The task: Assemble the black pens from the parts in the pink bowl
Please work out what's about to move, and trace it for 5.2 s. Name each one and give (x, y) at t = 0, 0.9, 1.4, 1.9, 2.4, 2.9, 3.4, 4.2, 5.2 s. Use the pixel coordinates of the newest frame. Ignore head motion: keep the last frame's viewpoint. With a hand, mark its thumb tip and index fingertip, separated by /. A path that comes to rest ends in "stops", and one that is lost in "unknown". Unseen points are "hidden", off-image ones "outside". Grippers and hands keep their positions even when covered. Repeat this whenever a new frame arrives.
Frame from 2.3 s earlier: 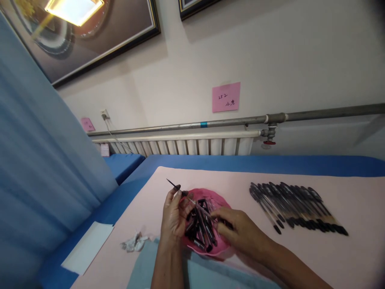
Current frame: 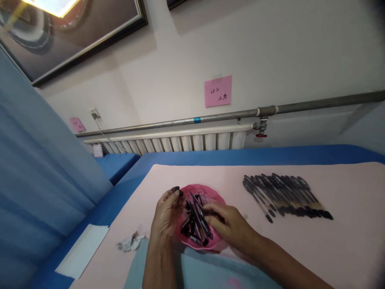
clear-barrel black pen: (202, 212) (203, 211) (208, 201) (206, 203) (204, 202) (199, 208) (199, 207) (199, 203) (199, 202)
black pen grip tip: (179, 191) (188, 195) (181, 194) (182, 192) (183, 191) (184, 189) (187, 194) stops
left hand: (181, 191)/(179, 190) (195, 196)/(191, 196) (187, 195)/(187, 194) (189, 207)/(195, 208) (189, 201)/(188, 200) (186, 190)/(183, 188) (190, 192)/(187, 192) (187, 190)/(183, 192) (185, 190)/(182, 192)

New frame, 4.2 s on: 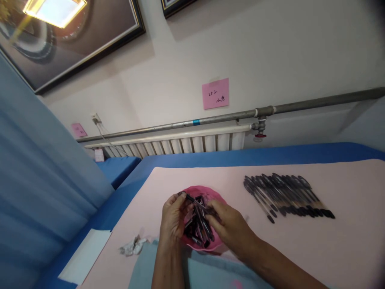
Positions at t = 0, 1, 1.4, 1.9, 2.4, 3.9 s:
clear-barrel black pen: (200, 206) (200, 205) (199, 204) (199, 204) (201, 206) (215, 191)
left hand: (188, 193)/(184, 195) (186, 192)/(183, 195) (187, 193)/(183, 195) (188, 193)/(184, 195) (190, 193)/(188, 195) (210, 216)/(206, 216)
right hand: (208, 215)/(207, 215) (208, 211)/(205, 208) (208, 212)/(206, 210) (208, 211)/(204, 213) (207, 213)/(204, 216) (215, 197)/(215, 195)

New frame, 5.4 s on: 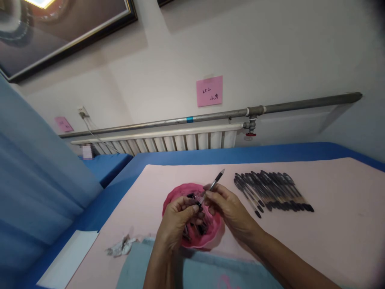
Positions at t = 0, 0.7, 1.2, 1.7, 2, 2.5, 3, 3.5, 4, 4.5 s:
clear-barrel black pen: (212, 186) (211, 186) (210, 185) (213, 185) (207, 187) (198, 190) (193, 197) (194, 206) (244, 187) (243, 191)
clear and black pen cap: hidden hidden hidden (201, 221) (194, 202) (174, 192) (178, 195) hidden hidden hidden
left hand: (200, 205)/(197, 203) (201, 205)/(198, 204) (200, 206)/(199, 205) (193, 223)/(201, 219) (191, 206)/(196, 202) (173, 192)/(174, 192) (174, 191)/(174, 192) (182, 194)/(180, 201) (182, 193)/(184, 194) (178, 195)/(179, 198)
right hand: (206, 192)/(206, 192) (204, 195)/(204, 195) (204, 195)/(204, 195) (210, 189)/(211, 191) (209, 192)/(202, 188) (211, 194)/(201, 190) (209, 200)/(198, 196) (205, 212)/(198, 212) (250, 197)/(245, 198) (247, 194)/(243, 196)

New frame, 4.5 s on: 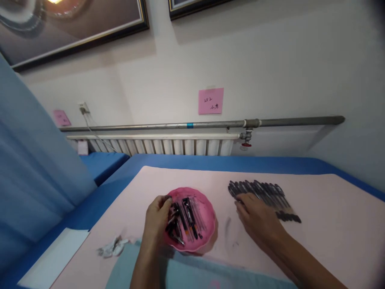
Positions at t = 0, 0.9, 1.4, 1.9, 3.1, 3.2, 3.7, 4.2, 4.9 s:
clear-barrel black pen: (236, 197) (240, 205) stops
clear-barrel black pen: hidden hidden (195, 202) (198, 196) (183, 208) (183, 208) (196, 202) stops
left hand: (175, 198)/(175, 201) (175, 207)/(179, 207) (185, 216)/(186, 216) unknown
right hand: (240, 201)/(237, 203) (193, 208)/(189, 205) (196, 202)/(192, 195) (198, 196)/(194, 191) (193, 211)/(181, 206) (192, 210)/(182, 207) (196, 199)/(190, 195) (197, 198)/(194, 194) (197, 199)/(194, 194)

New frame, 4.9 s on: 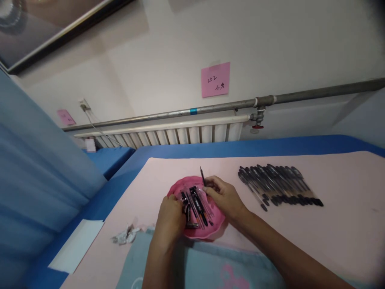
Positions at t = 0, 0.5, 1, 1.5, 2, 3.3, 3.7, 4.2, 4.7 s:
clear-barrel black pen: (206, 189) (202, 191) (192, 198) (186, 199) (185, 199) (165, 196) (164, 197) (164, 196) (174, 198)
left hand: (178, 212)/(184, 209) (180, 210)/(185, 210) (174, 185)/(172, 184) (174, 185)/(172, 184) (179, 187)/(177, 188) (165, 182)/(164, 185) (164, 182)/(164, 185) (165, 183)/(165, 184) (175, 185)/(176, 187)
right hand: (205, 187)/(201, 183) (202, 190)/(197, 186) (196, 199)/(188, 196) (194, 204)/(186, 201) (194, 205)/(184, 203) (196, 198)/(194, 206) (201, 188)/(198, 191) (195, 193)/(193, 197) (193, 182)/(193, 181)

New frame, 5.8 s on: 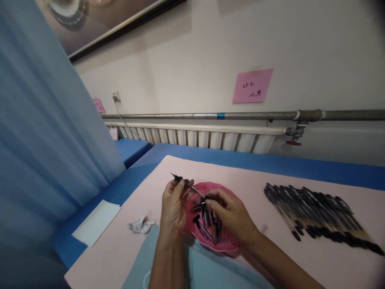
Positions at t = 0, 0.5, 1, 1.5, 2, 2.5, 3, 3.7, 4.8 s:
clear-barrel black pen: (189, 186) (191, 187) (190, 187) (191, 187) (191, 187) (186, 190) (192, 193) (208, 207) (208, 208)
clear and black pen cap: hidden hidden hidden hidden hidden hidden hidden (225, 180) (220, 188)
left hand: (187, 181)/(182, 181) (193, 183)/(186, 184) (191, 183)/(186, 184) (192, 183)/(186, 185) (194, 184)/(188, 185) (188, 182)/(186, 182) (195, 185)/(193, 184) (215, 199)/(217, 200) (216, 201)/(219, 201)
right hand: (207, 200)/(205, 198) (209, 195)/(207, 197) (209, 199)/(206, 197) (210, 199)/(208, 200) (210, 198)/(210, 203) (222, 196)/(217, 198) (217, 202)/(215, 209) (227, 176)/(225, 179) (222, 182)/(221, 186)

